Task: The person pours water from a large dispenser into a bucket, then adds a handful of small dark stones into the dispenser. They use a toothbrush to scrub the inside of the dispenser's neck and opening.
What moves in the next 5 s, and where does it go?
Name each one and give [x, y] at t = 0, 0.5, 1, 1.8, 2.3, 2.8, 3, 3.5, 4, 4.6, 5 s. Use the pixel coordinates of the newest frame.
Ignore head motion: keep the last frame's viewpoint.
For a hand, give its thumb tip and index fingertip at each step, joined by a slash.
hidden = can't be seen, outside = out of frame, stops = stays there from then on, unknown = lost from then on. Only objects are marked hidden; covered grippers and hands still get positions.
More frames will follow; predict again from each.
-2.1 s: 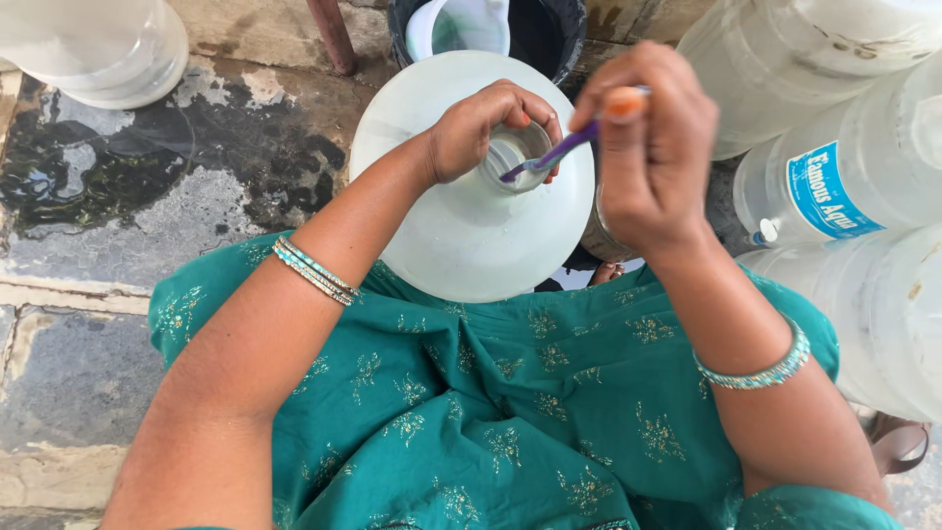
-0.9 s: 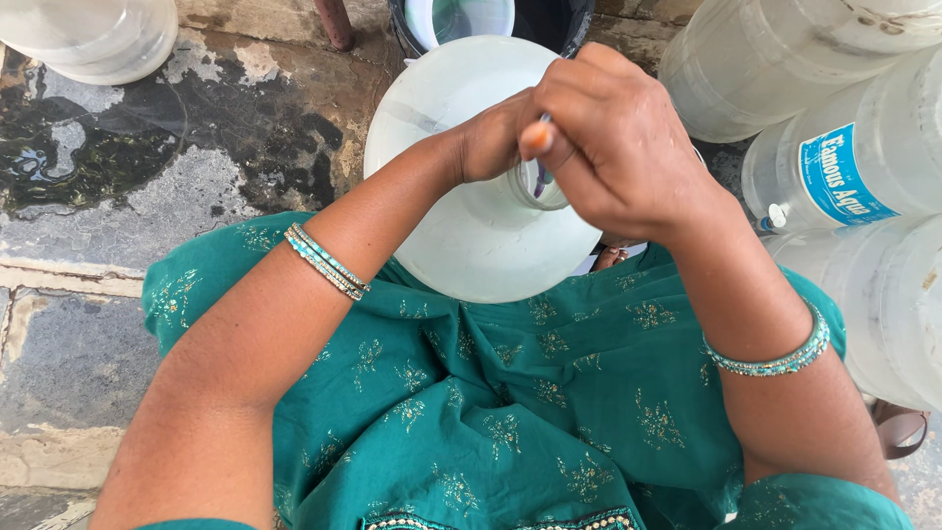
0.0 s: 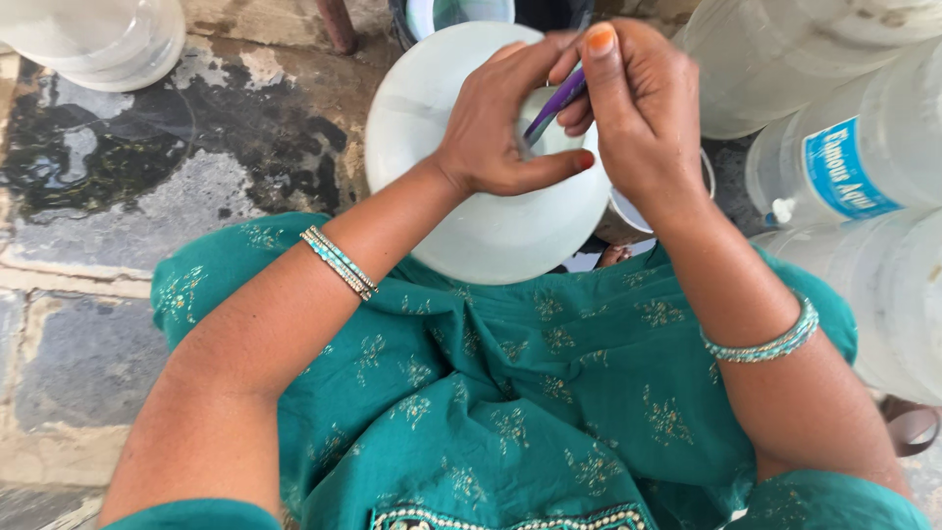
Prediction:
purple and teal toothbrush: [561, 99] [578, 73] [560, 95] [629, 77] [674, 80] [577, 77] [564, 86] [605, 84] [613, 90] [570, 97] [585, 114]
left hand: [587, 165]/[573, 55] [570, 139]/[551, 55] [539, 187]/[565, 100] [565, 186]/[587, 111] [570, 164]/[578, 112] [551, 35]/[573, 101] [542, 27]/[570, 87] [547, 37]/[566, 97] [540, 34]/[565, 99] [535, 37]/[552, 110] [550, 50]/[566, 109]
right hand: [603, 32]/[570, 72] [627, 9]/[583, 50] [588, 28]/[560, 72] outside/[683, 32] outside/[755, 24] outside/[593, 47] [580, 16]/[572, 65] outside/[648, 39] outside [618, 13]/[592, 56] [636, 37]/[610, 79]

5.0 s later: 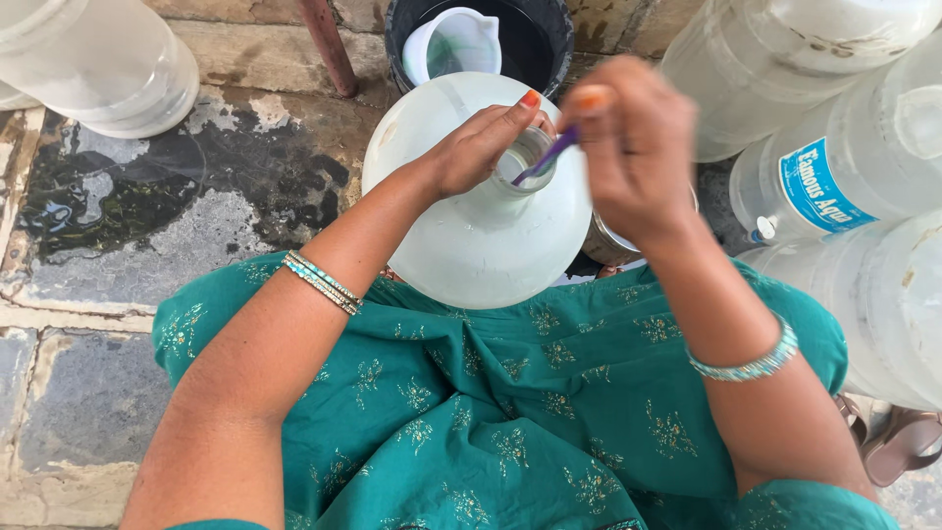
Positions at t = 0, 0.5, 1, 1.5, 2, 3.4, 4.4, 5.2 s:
large translucent water dispenser jug: [477, 193] [473, 193] [476, 201] [483, 205] [486, 203] [479, 204] [482, 201] [507, 210]
purple and teal toothbrush: [556, 150] [624, 140] [543, 162] [539, 175] [559, 174] [542, 149] [623, 153] [595, 173]
left hand: [528, 98]/[547, 146] [525, 104]/[538, 156] [515, 115]/[533, 153] [532, 119]/[533, 163] [530, 122]/[530, 165] [517, 148]/[533, 143] [517, 133]/[540, 164] [531, 142]/[554, 158]
right hand: [589, 88]/[576, 121] [734, 80]/[678, 110] [559, 94]/[550, 121] [542, 122]/[545, 153] [587, 120]/[570, 154] [578, 91]/[546, 134] [723, 89]/[662, 116] [632, 103]/[607, 122]

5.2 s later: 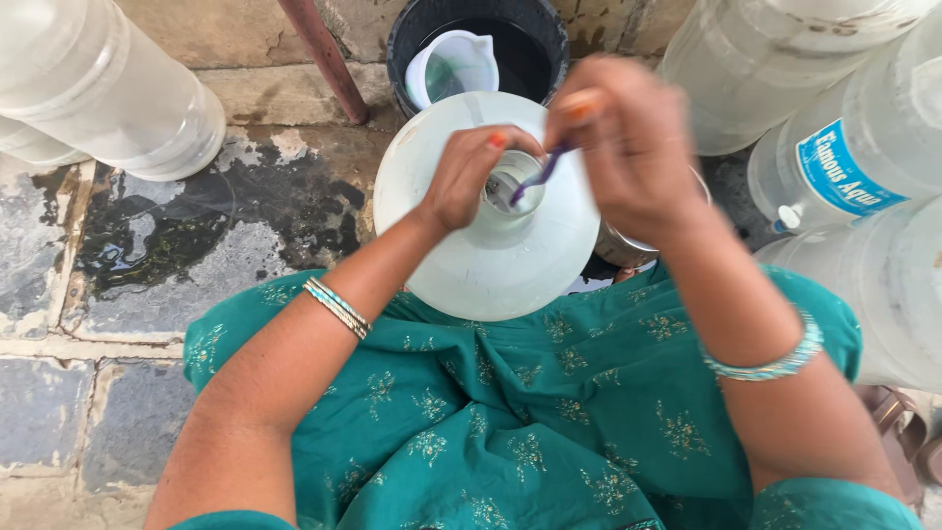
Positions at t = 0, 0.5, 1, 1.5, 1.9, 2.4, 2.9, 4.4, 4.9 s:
large translucent water dispenser jug: [486, 208] [475, 196] [463, 205] [466, 202] [464, 202] stops
purple and teal toothbrush: [551, 165] [526, 150] [513, 137] [503, 142] [531, 120] [505, 123] [497, 130] [508, 160] [571, 142]
left hand: [501, 139]/[531, 153] [544, 202]/[503, 131] [522, 209]/[519, 117] [521, 214]/[539, 105] [521, 216]/[538, 123] [518, 217]/[533, 133] [518, 220]/[534, 137] [511, 222]/[529, 153] [503, 221]/[532, 153]
right hand: [574, 94]/[560, 114] [529, 115]/[533, 117] [519, 92]/[513, 114] [504, 102]/[505, 117] [558, 49]/[542, 73] [507, 66]/[507, 104] [504, 53]/[494, 71] [508, 111]/[514, 147] [672, 56]/[625, 84]

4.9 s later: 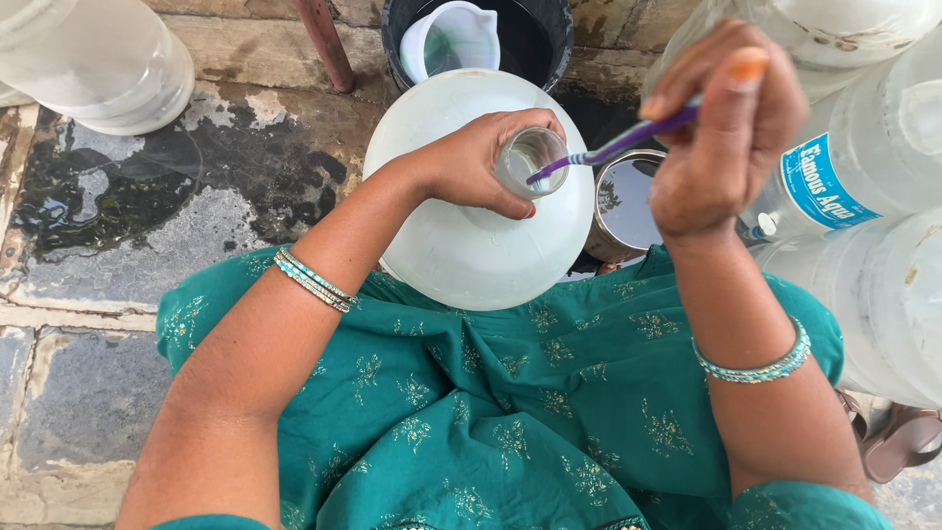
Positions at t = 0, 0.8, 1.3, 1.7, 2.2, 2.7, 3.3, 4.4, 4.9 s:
purple and teal toothbrush: [618, 144] [647, 135] [616, 141] [554, 145] [581, 152] [604, 154] [536, 158] [530, 154] [533, 166]
left hand: [522, 217]/[557, 153] [523, 221]/[552, 158] [518, 217]/[546, 156] [535, 200]/[541, 161] [529, 202]/[538, 169] [528, 208]/[538, 176] [525, 212]/[546, 170] [540, 226]/[548, 179] [544, 227]/[555, 184]
right hand: [738, 70]/[678, 93] [819, 52]/[740, 83] [747, 59]/[683, 99] [575, 95]/[567, 130] [648, 88]/[613, 123] [692, 101]/[642, 139] [543, 106]/[538, 144] [523, 91]/[533, 134] [518, 125]/[533, 148]

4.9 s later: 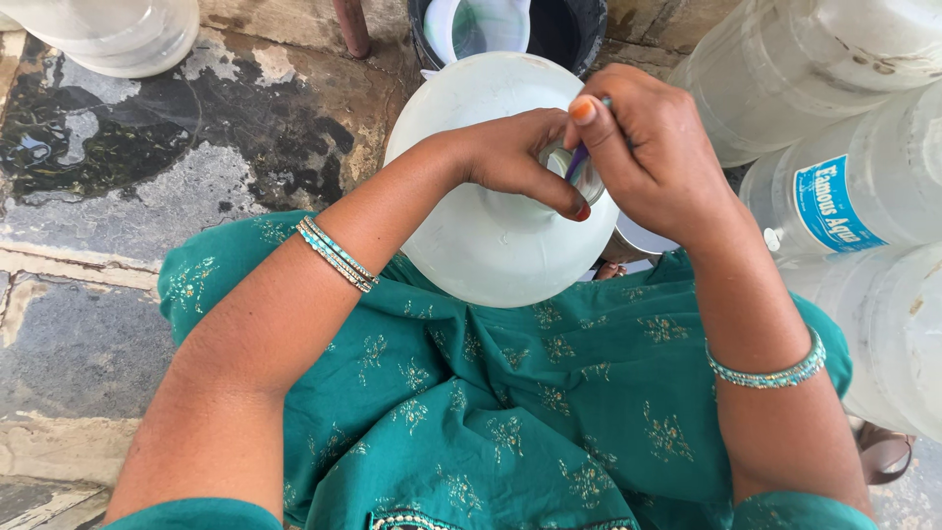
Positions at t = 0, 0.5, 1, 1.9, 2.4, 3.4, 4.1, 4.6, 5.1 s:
large translucent water dispenser jug: [502, 181] [499, 178] [499, 177] [508, 175] [512, 182] [512, 183] [510, 184] [511, 184] [528, 175]
purple and teal toothbrush: [580, 153] [596, 126] [597, 117] [615, 126] [590, 144] [711, 166] [654, 176] [588, 173] [617, 157]
left hand: [576, 219]/[589, 174] [565, 205]/[597, 156] [555, 196]/[591, 146] [555, 203]/[582, 172] [553, 209]/[584, 172] [547, 219]/[576, 191] [544, 222]/[580, 192] [545, 224]/[573, 178] [577, 202]/[595, 80]
right hand: [573, 107]/[581, 134] [629, 84]/[610, 92] [637, 76]/[614, 84] [661, 68]/[637, 97] [612, 97]/[604, 123] [855, 127]/[761, 135] [699, 134]/[677, 156] [591, 120]/[588, 152] [653, 105]/[631, 132]

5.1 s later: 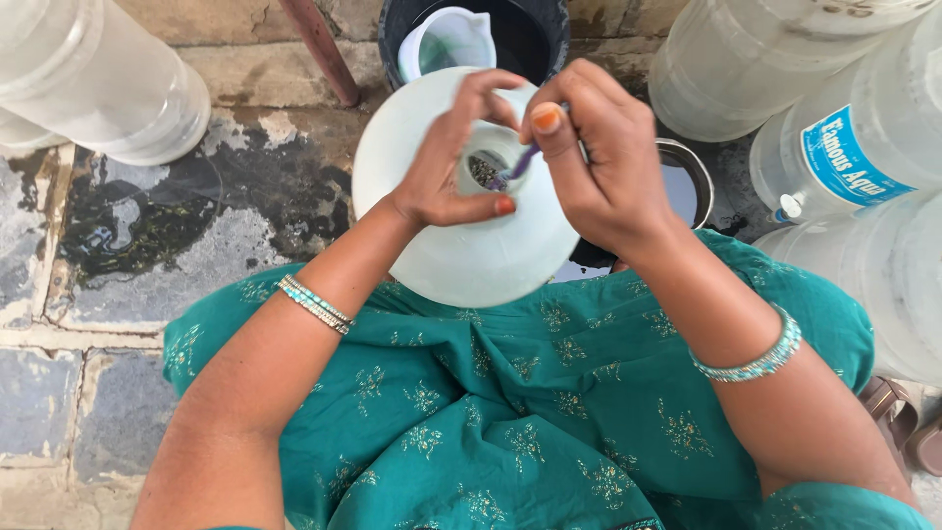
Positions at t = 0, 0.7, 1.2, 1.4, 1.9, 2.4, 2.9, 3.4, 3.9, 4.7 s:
purple and teal toothbrush: [525, 159] [533, 143] [526, 140] [525, 149] [526, 159] [515, 193] [523, 181] [526, 155] [536, 143] [525, 151]
left hand: [521, 205]/[513, 90] [539, 174]/[515, 109] [501, 222]/[535, 117] [497, 233]/[539, 134] [494, 235]/[536, 160] [505, 240]/[532, 183] [501, 237]/[527, 194] [497, 233]/[543, 172] [492, 226]/[546, 136] [495, 227]/[538, 165]
right hand: [537, 108]/[541, 133] [535, 105]/[537, 122] [548, 88]/[531, 117] [541, 95]/[527, 130] [534, 98]/[533, 136] [490, 160]/[514, 153] [505, 140]/[520, 146] [528, 100]/[523, 137] [564, 90]/[541, 124] [528, 105]/[527, 128]

